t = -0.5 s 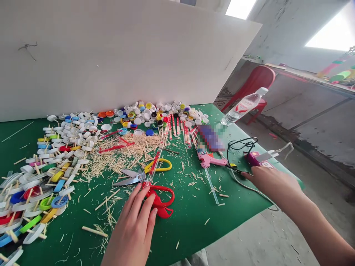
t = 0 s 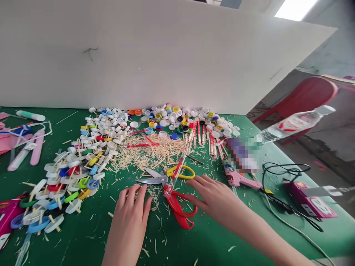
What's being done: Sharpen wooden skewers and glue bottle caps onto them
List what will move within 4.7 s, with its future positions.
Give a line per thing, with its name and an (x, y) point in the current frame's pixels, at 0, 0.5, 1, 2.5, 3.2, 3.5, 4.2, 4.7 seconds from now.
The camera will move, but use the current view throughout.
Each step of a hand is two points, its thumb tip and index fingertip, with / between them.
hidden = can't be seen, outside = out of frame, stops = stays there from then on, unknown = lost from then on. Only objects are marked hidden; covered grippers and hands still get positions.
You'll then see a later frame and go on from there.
red and black utility knife: (177, 209) (177, 209) (177, 208) (193, 193) (244, 203) (264, 216) (262, 219) (258, 218)
red-handled scissors: (181, 199) (181, 199) (178, 196) (187, 182) stops
red and clear plastic sleeve: (181, 163) (187, 145) (180, 132) stops
left hand: (148, 197)/(148, 188) (140, 193)/(137, 188) (164, 205)/(164, 201) (154, 181)/(153, 178) (192, 155)/(188, 155) (209, 147)/(205, 147) (213, 153)/(209, 149) (211, 151)/(205, 146)
right hand: (186, 191)/(187, 184) (185, 177)/(176, 175) (177, 191)/(175, 175) (199, 197)/(195, 192) (258, 204)/(241, 205) (284, 221)/(263, 215) (282, 221)/(260, 217) (275, 218)/(253, 212)

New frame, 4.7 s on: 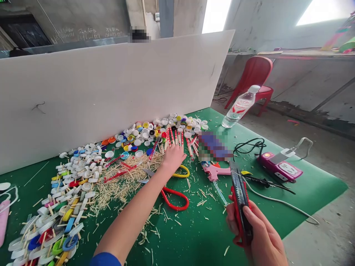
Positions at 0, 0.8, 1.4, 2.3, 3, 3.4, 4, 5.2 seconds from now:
red and black utility knife: (241, 204) (238, 204) (228, 202) (213, 210) (213, 217) (211, 219) (209, 205) hidden
red printed chopstick wrapper: (176, 140) (171, 136) (126, 188) (121, 210) (126, 215) (132, 211) (158, 202) (119, 163)
wooden skewer: (176, 140) (169, 134) (122, 185) (118, 206) (123, 211) (130, 206) (169, 191) hidden
wooden skewer: (176, 140) (169, 134) (122, 185) (118, 206) (123, 211) (130, 206) (169, 189) hidden
left hand: (185, 154)/(179, 150) (165, 131)/(166, 131) (109, 174)/(107, 159) (109, 200)/(110, 186) (116, 199)/(121, 191) (125, 193)/(132, 189) (157, 203)/(164, 200) (131, 163)/(139, 157)
right hand: (240, 203)/(229, 202) (240, 204)/(229, 207) (228, 205)/(223, 208) (212, 212)/(207, 210) (213, 221)/(210, 226) (212, 224)/(208, 227) (199, 216)/(197, 214) unknown

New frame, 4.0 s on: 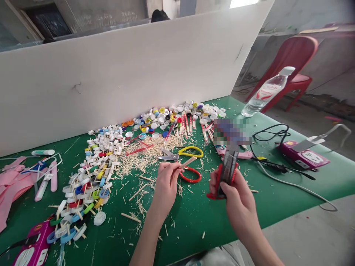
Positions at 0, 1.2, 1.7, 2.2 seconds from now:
red and black utility knife: (227, 170) hidden hidden (325, 185)
red printed chopstick wrapper: (179, 169) (144, 138) (142, 129) hidden
wooden skewer: (189, 162) hidden hidden (246, 177)
wooden skewer: (189, 160) hidden hidden (250, 170)
left hand: (178, 170)/(183, 169) (154, 138)/(161, 134) (149, 128)/(155, 128) (157, 126)/(161, 119)

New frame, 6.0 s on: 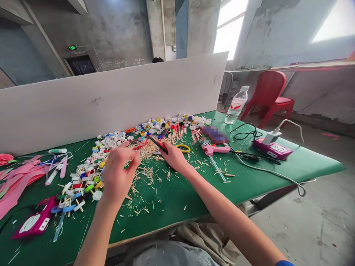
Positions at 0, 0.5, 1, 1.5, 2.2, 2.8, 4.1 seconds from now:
red and black utility knife: (160, 146) (159, 146) (162, 150) (163, 160) (162, 159) (163, 153) (161, 156)
wooden skewer: hidden (141, 149) (133, 146) (134, 152) (120, 150) (143, 155) (121, 148)
right hand: (162, 151)/(163, 151) (160, 151)/(162, 153) (166, 154)/(165, 154) (163, 163)/(166, 161) (163, 163)/(167, 162) (164, 155)/(169, 156) (162, 158)/(166, 159)

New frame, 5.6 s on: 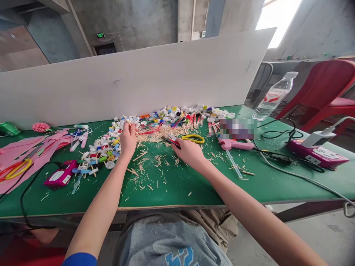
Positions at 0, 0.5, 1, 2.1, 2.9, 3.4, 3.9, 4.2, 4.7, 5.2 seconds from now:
red and black utility knife: (174, 143) (174, 143) (168, 155) (163, 155) (162, 154) (162, 155) (162, 156) (163, 162) (161, 157) (161, 154)
wooden skewer: (135, 129) (134, 128) (148, 136) stops
left hand: (134, 123)/(134, 129) (132, 121)/(134, 127) (151, 126)/(150, 132) stops
right hand: (173, 144)/(177, 147) (173, 144)/(177, 146) (169, 157)/(173, 159) (162, 159)/(153, 153) (163, 157)/(151, 150) (164, 157)/(151, 150) (165, 158)/(152, 152) (166, 163)/(153, 158) (163, 158)/(158, 154) (165, 156)/(153, 152)

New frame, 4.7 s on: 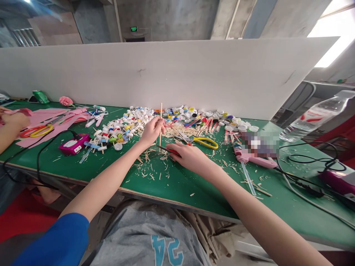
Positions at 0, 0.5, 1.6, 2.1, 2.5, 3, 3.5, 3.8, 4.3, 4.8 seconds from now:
right hand: (172, 153)/(167, 148) (174, 151)/(162, 144) (177, 153)/(161, 146) (179, 154)/(160, 150) (178, 153)/(161, 152) (176, 155)/(163, 158) (175, 152)/(162, 144) (176, 150)/(164, 143) (173, 154)/(163, 146) (175, 154)/(162, 146)

